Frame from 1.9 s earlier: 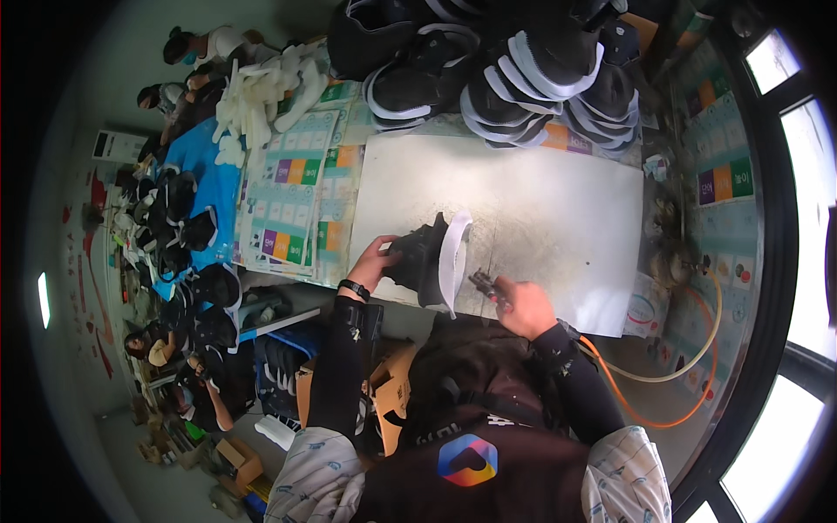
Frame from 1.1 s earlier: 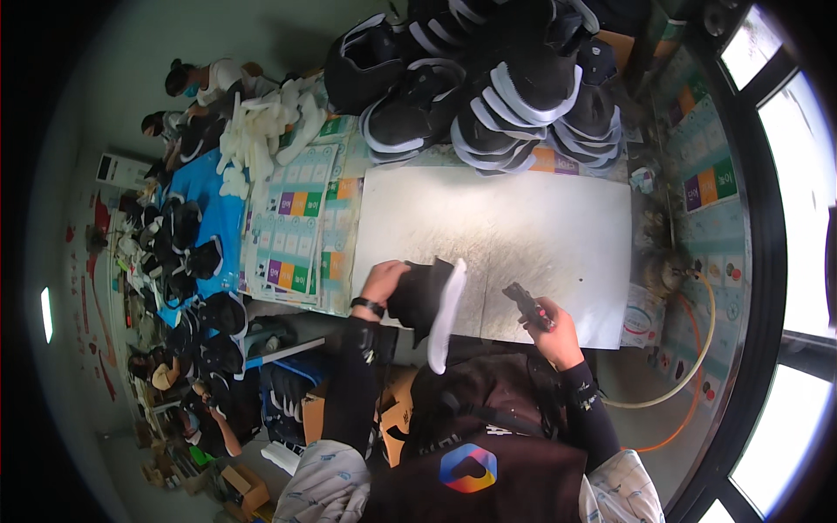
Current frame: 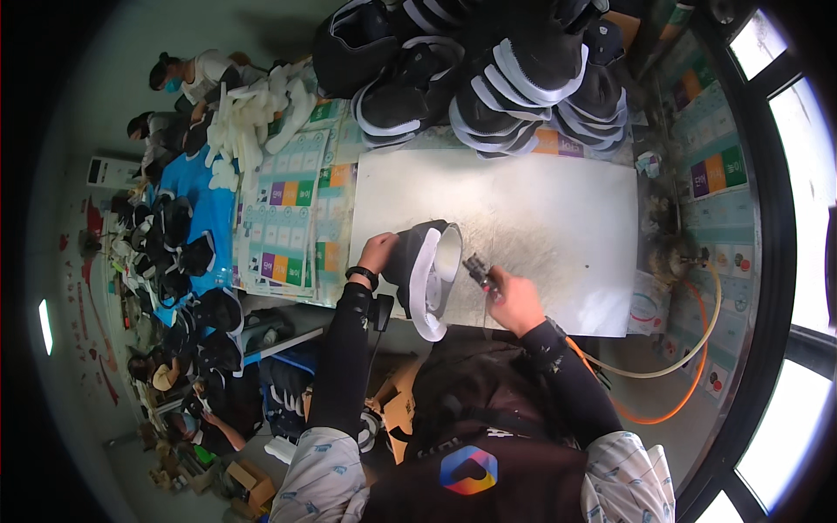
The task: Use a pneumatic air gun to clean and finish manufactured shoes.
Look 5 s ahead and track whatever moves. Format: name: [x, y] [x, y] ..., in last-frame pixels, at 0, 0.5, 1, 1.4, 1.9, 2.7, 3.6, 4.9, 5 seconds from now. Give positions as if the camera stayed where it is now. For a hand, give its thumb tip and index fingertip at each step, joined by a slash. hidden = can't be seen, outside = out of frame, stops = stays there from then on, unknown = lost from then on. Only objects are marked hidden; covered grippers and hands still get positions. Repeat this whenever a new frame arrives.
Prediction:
black shoe upper with white trim: [424, 275] [421, 288] [421, 295] [421, 295] [421, 295] [416, 284] [416, 240] [398, 256] [366, 217]
pneumatic spray gun with hoses: [481, 276] [471, 299] [473, 298] [479, 298] [476, 311] [544, 279] [496, 281] [516, 288] [528, 286]
left hand: [395, 232]/[397, 242] [389, 248]/[390, 260] [388, 259]/[389, 267] [388, 261]/[388, 269] [387, 263]/[388, 270] [385, 245]/[371, 250] [465, 230]/[458, 230] [402, 221]/[402, 210] [394, 214]/[399, 198]
right hand: [492, 291]/[489, 280] [485, 308]/[480, 296] [482, 308]/[480, 296] [491, 309]/[488, 294] [492, 317]/[487, 301] [554, 303]/[543, 287] [508, 297]/[505, 285] [523, 308]/[515, 290] [534, 306]/[526, 290]

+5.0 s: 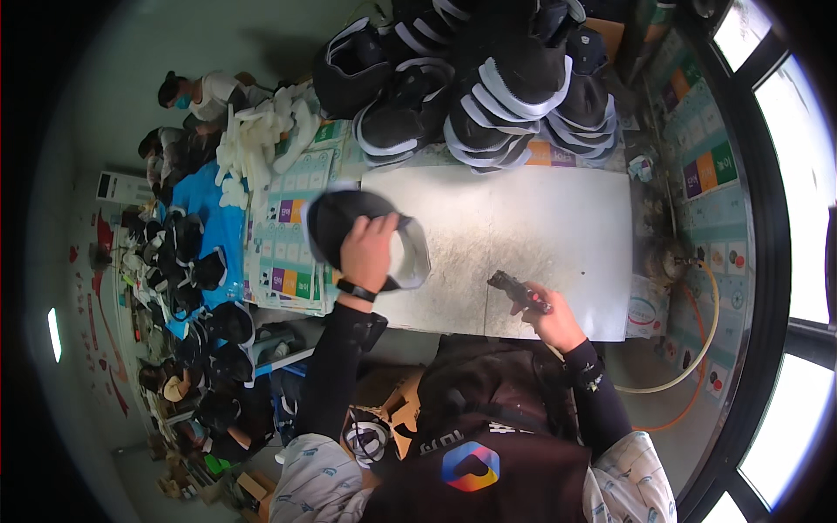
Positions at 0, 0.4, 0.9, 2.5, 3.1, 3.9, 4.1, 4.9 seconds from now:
black shoe upper with white trim: [364, 233] [409, 233] [397, 255] [385, 270] [429, 281] [433, 322] [431, 306] [444, 309]
pneumatic spray gun with hoses: [518, 293] [484, 283] [477, 292] [541, 272] [579, 294] stops
left hand: [389, 229]/[394, 213] [449, 243]/[445, 228] [422, 273]/[419, 256] [407, 279]/[396, 272] [387, 296]/[382, 287] [382, 309]/[385, 303] [380, 305]/[381, 300] [389, 303]/[395, 299]
right hand: [526, 312]/[518, 297] [496, 299]/[492, 285] [490, 300]/[486, 292] [540, 293]/[546, 275] [459, 279]/[476, 252] [468, 318]/[487, 299] [469, 301]/[495, 307] [489, 303]/[489, 295]

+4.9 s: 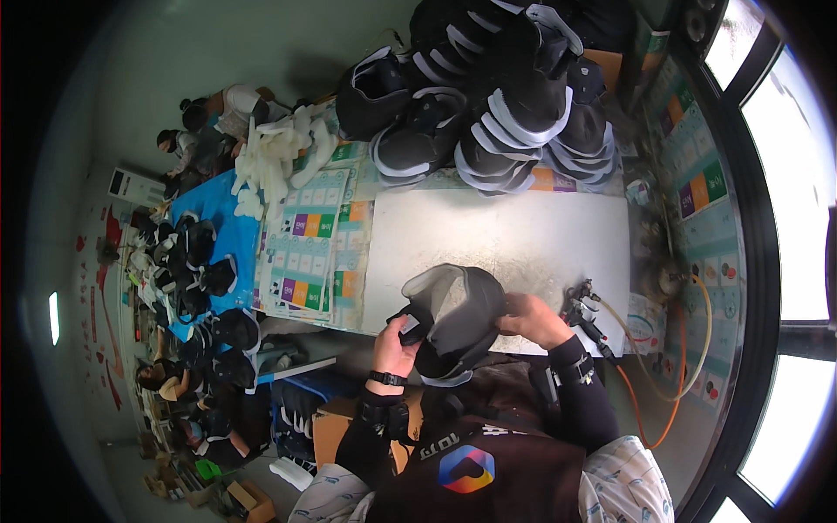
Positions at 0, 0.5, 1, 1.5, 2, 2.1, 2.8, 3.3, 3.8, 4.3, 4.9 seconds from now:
black shoe upper with white trim: [452, 320] [416, 296] [442, 290] [445, 292] [446, 291] [447, 291] [418, 290] [421, 288] [424, 290] [443, 277] [450, 271]
pneumatic spray gun with hoses: [579, 307] [576, 300] [574, 298] [495, 301] [513, 306] [526, 293] [523, 325] [525, 321] [540, 316] [535, 330] [528, 323]
left hand: [401, 312]/[407, 310] [374, 299]/[384, 298] [402, 271]/[406, 274] [408, 272]/[413, 275] [409, 272]/[415, 275] [410, 273]/[415, 277] [381, 260]/[387, 256] [385, 262]/[390, 258] [388, 262]/[393, 257] [411, 252]/[417, 247] [420, 255]/[428, 249]
right hand: [494, 315]/[495, 309] [574, 329]/[582, 303] [573, 315]/[573, 294] [503, 311]/[500, 300] [523, 314]/[520, 302] [527, 314]/[525, 302] [527, 341]/[523, 325] [523, 342]/[520, 326] [539, 335]/[535, 321] [543, 347]/[533, 327] [533, 339]/[523, 321]

